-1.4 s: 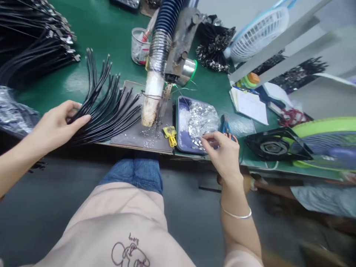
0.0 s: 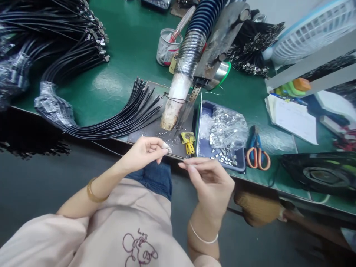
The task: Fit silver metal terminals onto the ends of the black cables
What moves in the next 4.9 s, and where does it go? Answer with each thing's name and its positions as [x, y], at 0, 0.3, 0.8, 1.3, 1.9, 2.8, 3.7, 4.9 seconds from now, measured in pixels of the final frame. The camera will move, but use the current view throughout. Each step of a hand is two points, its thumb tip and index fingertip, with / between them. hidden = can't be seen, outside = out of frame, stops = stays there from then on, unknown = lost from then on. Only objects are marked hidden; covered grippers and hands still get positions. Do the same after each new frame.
single black cable: [110, 151] [112, 151] [115, 148] [115, 146] [112, 149] [112, 150] [115, 146] [116, 144]
thin silver solder wire: [200, 126] [197, 123] [199, 120] [197, 122] [196, 121] [195, 123] [200, 120] [200, 116]
small silver metal terminal: [181, 164] [177, 149] [176, 150] [173, 152] [169, 154] [171, 161] [174, 147] [175, 140]
left hand: [172, 155]/[167, 156] [170, 152]/[164, 150] [170, 151]/[169, 153] [172, 154]/[171, 158] [172, 154]/[164, 161] [170, 163]/[167, 164] [173, 150]/[169, 154] [173, 141]/[173, 144]
right hand: [190, 163]/[193, 171] [180, 155]/[178, 156] [181, 156]/[179, 156] [175, 154]/[174, 157] [172, 154]/[169, 154] [175, 158]/[173, 159] [177, 154]/[177, 157] [176, 147]/[175, 152]

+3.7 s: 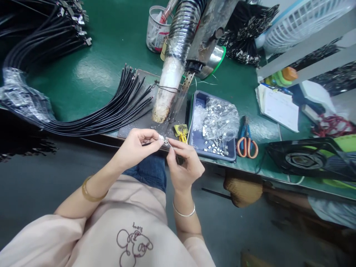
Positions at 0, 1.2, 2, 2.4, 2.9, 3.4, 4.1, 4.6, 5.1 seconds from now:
small silver metal terminal: [166, 141] [166, 134] [167, 133] [167, 133] [168, 133] [168, 133] [168, 141] [165, 143] [166, 139]
left hand: [165, 144]/[161, 148] [165, 135]/[165, 137] [165, 137]/[165, 138] [165, 137]/[164, 139] [164, 136]/[164, 139] [165, 137]/[165, 139] [165, 143]/[166, 146] [162, 142]/[159, 152] [162, 140]/[162, 146]
right hand: [169, 148]/[169, 151] [168, 141]/[167, 147] [169, 139]/[168, 143] [169, 141]/[168, 145] [168, 140]/[167, 145] [169, 140]/[168, 144] [170, 141]/[170, 142] [167, 145]/[167, 146] [168, 143]/[167, 145]

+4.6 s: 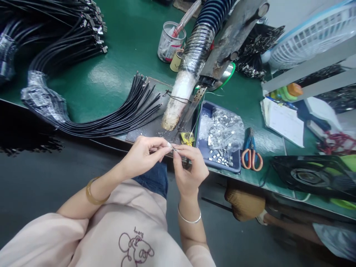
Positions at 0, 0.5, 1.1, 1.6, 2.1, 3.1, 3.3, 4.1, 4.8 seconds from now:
thin silver solder wire: [197, 119] [200, 119] [199, 117] [199, 118] [212, 141] [212, 111] [211, 111] [202, 119] [200, 120]
small silver metal terminal: [174, 149] [174, 145] [175, 140] [174, 143] [168, 185] [175, 153] [176, 150] [175, 155] [176, 159]
left hand: [171, 148]/[167, 158] [171, 147]/[169, 152] [173, 143]/[171, 144] [171, 142]/[169, 145] [164, 188]/[157, 188] [169, 157]/[161, 159] [169, 155]/[161, 158] [168, 156]/[162, 159] [169, 159]/[167, 163]
right hand: [175, 151]/[176, 153] [175, 149]/[175, 152] [176, 144]/[175, 148] [174, 148]/[173, 153] [242, 183]/[222, 180] [208, 146]/[208, 149] [211, 146]/[208, 146] [180, 151]/[173, 159] [179, 153]/[177, 163]

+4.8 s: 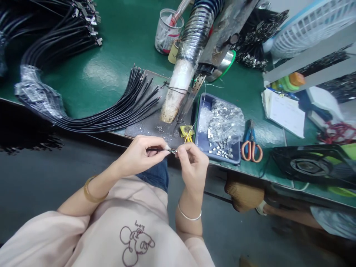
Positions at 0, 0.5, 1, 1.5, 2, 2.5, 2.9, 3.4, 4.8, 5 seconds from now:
single black cable: [108, 142] [107, 142] [111, 139] [112, 140] [112, 143] [101, 147] hidden hidden hidden hidden
single black cable: hidden hidden hidden hidden hidden hidden hidden [89, 148] [103, 146] [102, 146]
thin silver solder wire: [199, 111] [200, 114] [201, 108] [201, 108] [201, 111] [210, 112] hidden hidden [199, 117] [200, 115]
small silver metal terminal: [175, 152] [172, 141] [174, 134] [173, 137] [172, 146] hidden hidden hidden hidden hidden
left hand: [168, 152]/[166, 157] [169, 143]/[167, 146] [173, 135]/[170, 139] [170, 137]/[168, 142] [171, 147]/[165, 152] [157, 160]/[157, 158] [145, 117]/[150, 119] [172, 192]/[170, 196] [170, 153]/[169, 156] [170, 150]/[167, 157]
right hand: [178, 146]/[176, 156] [189, 146]/[190, 150] [177, 139]/[173, 142] [174, 143]/[173, 146] [177, 149]/[173, 152] [218, 147]/[220, 153] [207, 140]/[212, 146] [208, 143]/[215, 148] [179, 150]/[177, 151] [178, 148]/[177, 149]

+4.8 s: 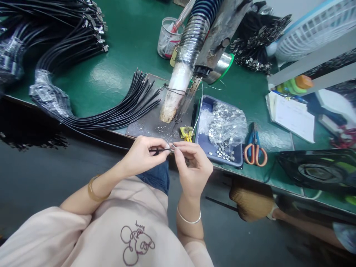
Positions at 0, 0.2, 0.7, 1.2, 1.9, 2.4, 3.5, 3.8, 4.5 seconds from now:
single black cable: [105, 143] [104, 143] [102, 143] [102, 142] [101, 143] [101, 143] [105, 137] stops
thin silver solder wire: [197, 117] [198, 116] [196, 114] [195, 113] [193, 113] [196, 116] [198, 109] stops
small silver metal terminal: [173, 149] [170, 149] [167, 151] [170, 147] [167, 151] [168, 148] [171, 136] stops
left hand: [168, 152]/[168, 155] [168, 149]/[165, 155] [167, 148]/[163, 156] [167, 147]/[165, 153] [166, 152]/[162, 157] [166, 149]/[161, 151] [168, 139]/[167, 143] [170, 135]/[170, 138] [170, 136]/[168, 138]
right hand: [177, 149]/[175, 150] [177, 147]/[176, 149] [180, 145]/[178, 149] [172, 147]/[170, 148] [169, 150]/[167, 153] [176, 153]/[177, 153] [174, 144]/[171, 147] [176, 140]/[174, 144] [175, 141]/[174, 144]

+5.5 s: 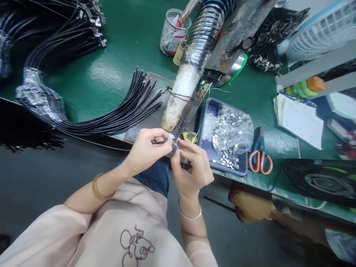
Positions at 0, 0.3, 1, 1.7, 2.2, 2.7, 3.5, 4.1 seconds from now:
single black cable: [103, 146] [103, 147] [101, 150] [102, 146] [102, 148] [96, 151] [98, 153] [101, 154]
thin silver solder wire: [204, 116] [204, 116] [201, 118] [202, 117] [205, 124] [216, 116] [213, 113] [204, 118]
small silver metal terminal: [176, 141] [174, 145] [176, 146] [175, 141] [178, 150] [171, 184] [173, 152] [176, 154]
left hand: [173, 145]/[172, 146] [171, 147]/[171, 150] [169, 148]/[171, 152] [168, 145]/[171, 147] [167, 151]/[166, 158] [168, 182]/[166, 183] [166, 155]/[161, 160] [164, 155]/[163, 164]
right hand: [176, 149]/[175, 154] [178, 149]/[177, 152] [177, 151]/[178, 153] [174, 149]/[174, 153] [190, 159]/[185, 159] [217, 155]/[212, 158] [224, 152]/[221, 153] [181, 153]/[173, 158]

